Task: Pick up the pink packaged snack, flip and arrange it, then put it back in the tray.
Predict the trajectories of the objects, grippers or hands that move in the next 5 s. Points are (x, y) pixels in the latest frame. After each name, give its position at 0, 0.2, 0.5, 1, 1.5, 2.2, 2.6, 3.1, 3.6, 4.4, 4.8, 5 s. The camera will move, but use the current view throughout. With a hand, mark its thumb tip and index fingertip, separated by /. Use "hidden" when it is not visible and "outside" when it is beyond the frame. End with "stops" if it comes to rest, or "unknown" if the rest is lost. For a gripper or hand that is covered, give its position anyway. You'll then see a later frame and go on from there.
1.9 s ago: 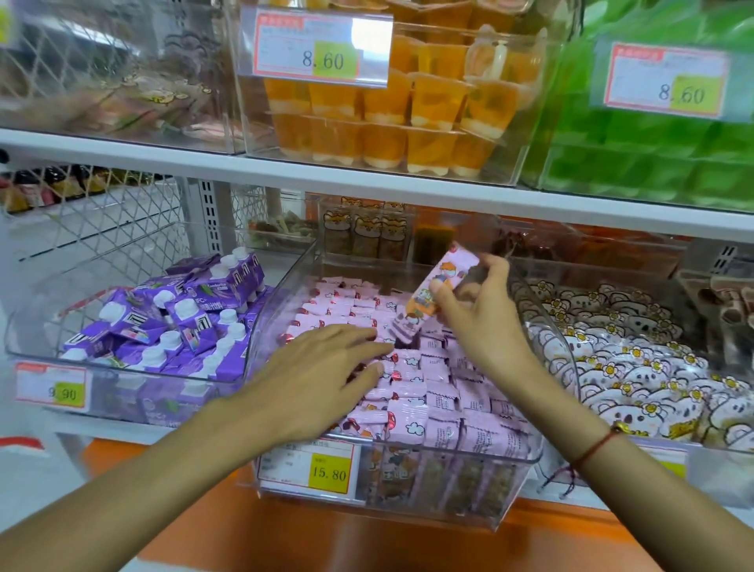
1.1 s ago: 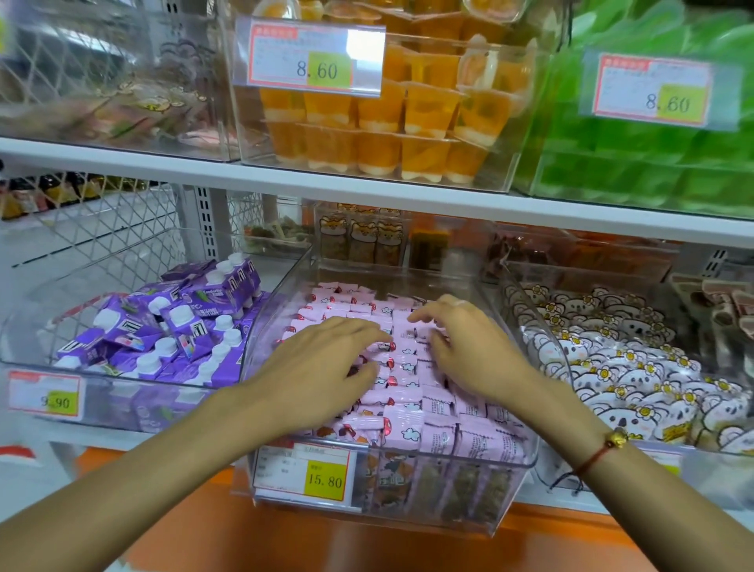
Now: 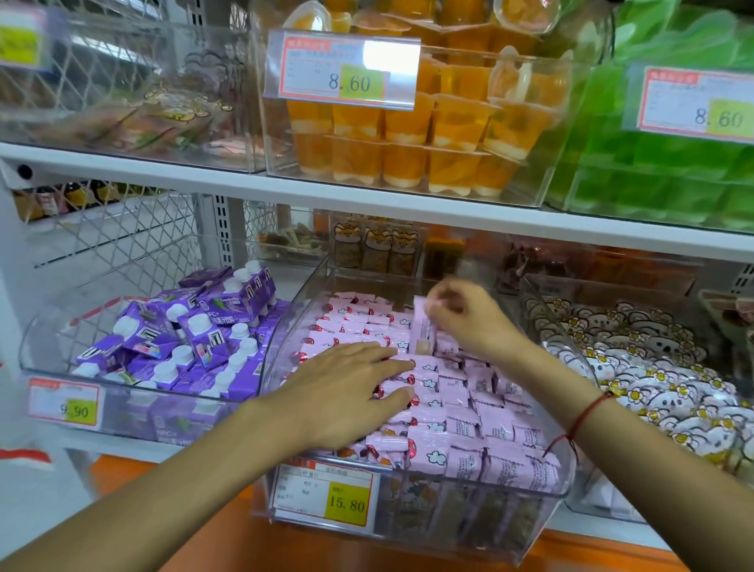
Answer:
pink packaged snack bar: (423, 330) (449, 290) (434, 323) (412, 327) (474, 286) (425, 336) hidden hidden hidden hidden hidden hidden
pink packaged snack bar: hidden hidden hidden hidden hidden hidden hidden (421, 327) (414, 299) (437, 296) (454, 294) (458, 290)
left hand: (414, 386)/(419, 353) (414, 381)/(417, 350) (398, 367)/(421, 294) (407, 309)/(417, 325) (412, 370)/(418, 329) (410, 385)/(417, 356) (399, 333)/(410, 317) (427, 333)/(424, 327) (398, 261)/(401, 262) (428, 274)/(419, 273) (431, 299)/(408, 287) (411, 339)/(411, 321)
right hand: (425, 301)/(421, 302) (486, 255)/(479, 257) (480, 302)/(466, 301) (456, 301)/(460, 261) (458, 288)/(490, 279) (436, 340)/(417, 332) (422, 356)/(415, 343) (420, 354)/(414, 340) (420, 346)/(414, 342) (455, 288)/(439, 298) (470, 291)/(473, 287) (468, 284)/(498, 280)

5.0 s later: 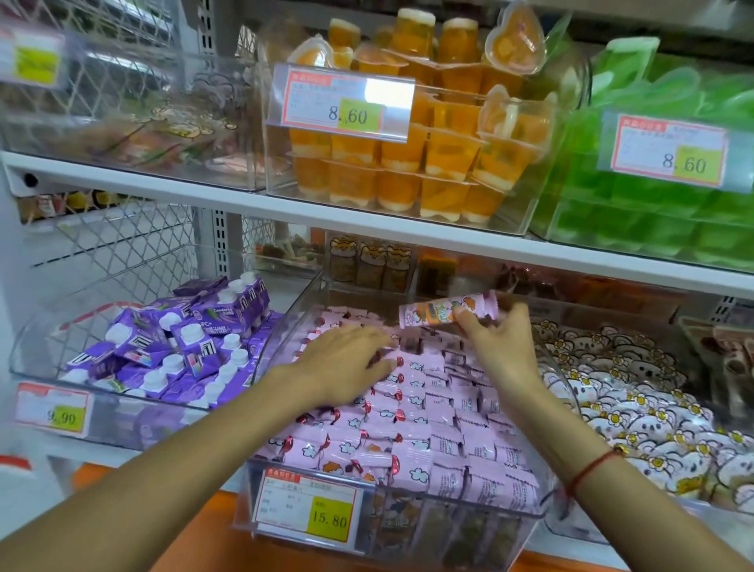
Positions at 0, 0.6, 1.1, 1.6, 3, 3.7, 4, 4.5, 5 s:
pink packaged snack bar: (448, 310) (413, 347) hidden hidden hidden hidden hidden hidden hidden
pink packaged snack bar: hidden hidden hidden (411, 334) (422, 316) (433, 308) (422, 311) (413, 340) hidden
left hand: (400, 356)/(402, 338) (399, 359)/(399, 345) (407, 362)/(410, 350) (399, 353)/(403, 343) (411, 304)/(407, 295) (402, 362)/(401, 348) (401, 363)/(401, 347) (400, 352)/(397, 345) (399, 345)/(404, 339)
right hand: (457, 304)/(486, 302) (418, 348)/(405, 339) (418, 331)/(411, 325) (418, 319)/(418, 321) (419, 331)/(418, 309) (436, 305)/(455, 275) (419, 312)/(428, 282) (410, 342)/(410, 334) (419, 314)/(410, 311)

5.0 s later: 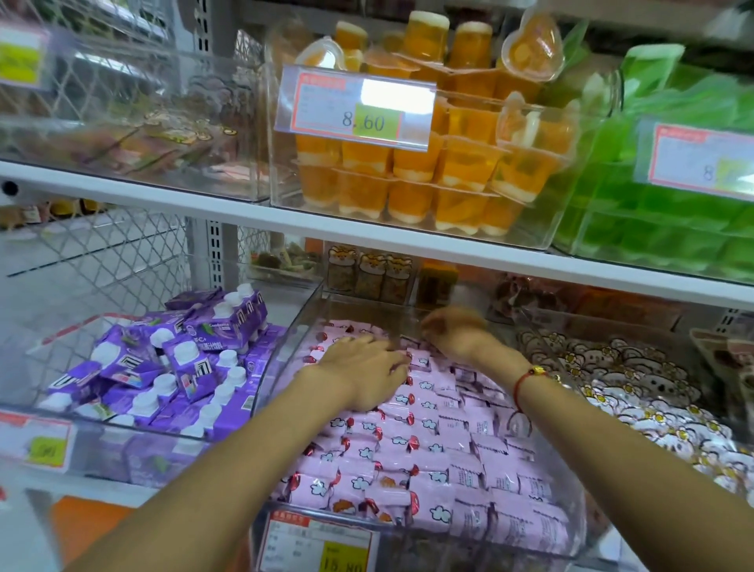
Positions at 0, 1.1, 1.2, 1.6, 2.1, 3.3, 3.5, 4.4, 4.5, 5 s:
pink packaged snack bar: hidden (412, 317) (424, 309) (421, 306) (426, 306) hidden hidden hidden hidden hidden
pink packaged snack bar: hidden hidden hidden hidden hidden hidden (467, 547) (464, 538) (463, 537) (528, 398)
left hand: (407, 362)/(410, 354) (405, 360)/(410, 345) (403, 345)/(402, 329) (416, 318)/(408, 299) (400, 275)/(396, 323) (382, 353)/(391, 340) (395, 350)/(404, 335) (444, 494)/(440, 487) (445, 495)/(443, 489) (450, 495)/(452, 421)
right hand: (425, 328)/(416, 324) (421, 283)/(422, 288) (448, 272)/(446, 278) (456, 294)/(442, 303) (421, 315)/(423, 290) (421, 331)/(407, 326) (451, 394)/(434, 380) (471, 486)/(483, 495) (484, 487)/(491, 494) (615, 359)/(601, 372)

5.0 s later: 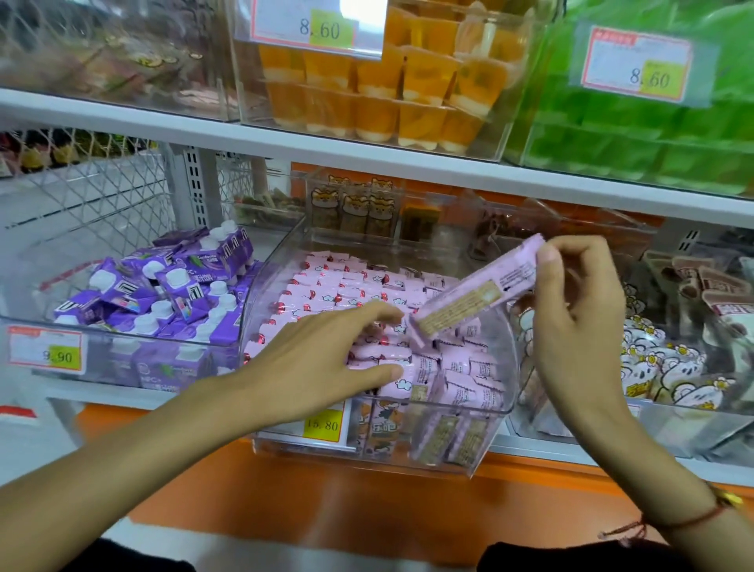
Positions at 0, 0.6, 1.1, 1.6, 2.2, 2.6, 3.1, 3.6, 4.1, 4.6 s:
pink packaged snack bar: (475, 292) (427, 326) (465, 295) (441, 363) (418, 417) stops
pink packaged snack bar: hidden hidden hidden hidden hidden hidden (434, 325) (446, 319) (400, 287) (465, 299)
left hand: (408, 370)/(412, 316) (407, 312)/(416, 305) (418, 374)/(410, 350) (399, 372)/(395, 365) (401, 371)/(396, 365) (416, 371)/(410, 340) (418, 371)/(407, 348) (414, 350)/(446, 295) (419, 295)/(417, 288) (405, 353)/(402, 335)
right hand: (543, 250)/(531, 262) (432, 311)/(449, 244) (466, 293)/(495, 246) (430, 370)/(455, 334) (425, 390)/(414, 383) (410, 358)/(413, 344) (443, 280)/(442, 287) (495, 281)/(481, 287) (459, 265)/(446, 259) (471, 270)/(488, 251)

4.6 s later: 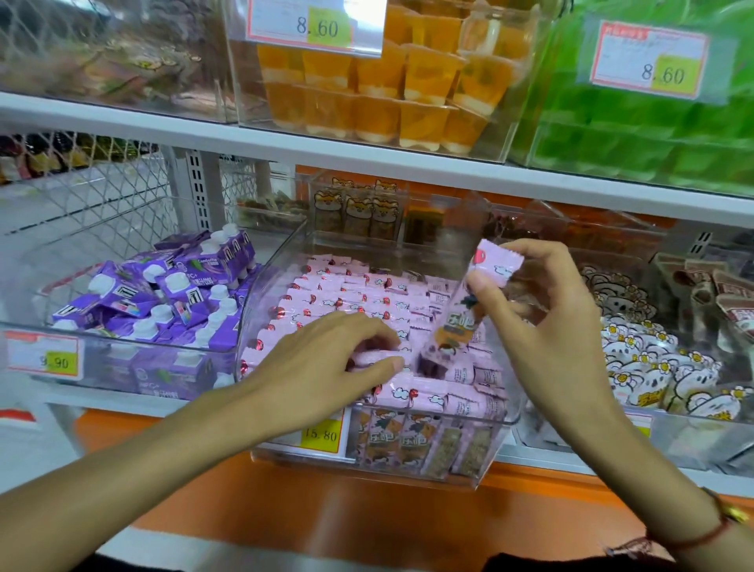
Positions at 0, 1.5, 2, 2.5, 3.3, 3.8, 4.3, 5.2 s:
pink packaged snack bar: hidden hidden (452, 287) (410, 294) (435, 315) (425, 357) hidden hidden
left hand: (407, 360)/(403, 341) (404, 359)/(429, 344) (393, 339)/(401, 279) (413, 289)/(383, 305) (409, 363)/(423, 349) (402, 342)/(410, 343) (400, 345)/(418, 334) (418, 309)/(402, 265)
right hand: (474, 274)/(493, 254) (413, 342)/(419, 340) (509, 255)/(499, 258) (428, 292)/(436, 242) (427, 316)/(445, 275) (430, 336)/(406, 337) (408, 331)/(413, 318) (496, 247)/(474, 257)

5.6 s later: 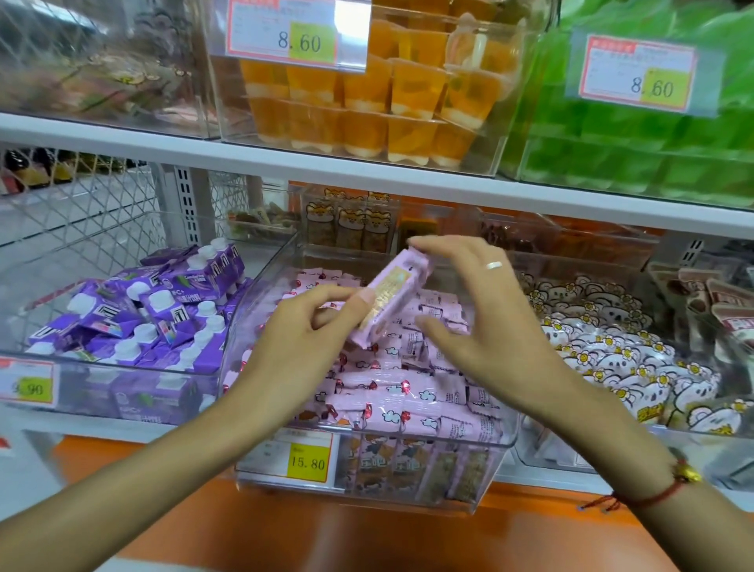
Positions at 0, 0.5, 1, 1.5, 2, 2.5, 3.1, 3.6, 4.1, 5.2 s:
pink packaged snack bar: (390, 296) (455, 279) (426, 323) (415, 345) hidden hidden hidden hidden hidden hidden
pink packaged snack bar: hidden hidden hidden hidden hidden (419, 299) (405, 291) (425, 275) (416, 295) hidden
left hand: (363, 290)/(377, 295) (391, 360)/(409, 338) (389, 364)/(408, 350) (391, 356)/(404, 344) (403, 346)/(415, 338) (397, 347)/(414, 339) (401, 311)/(400, 298) (376, 271)/(392, 304) (389, 346)/(399, 330) (402, 328)/(409, 322)
right hand: (417, 314)/(407, 246) (449, 281)/(472, 246) (428, 328)/(425, 293) (427, 336)/(401, 322) (403, 332)/(406, 324) (431, 255)/(427, 263) (445, 247)/(439, 243) (411, 291)/(411, 269) (406, 300)/(422, 256) (408, 314)/(406, 310)

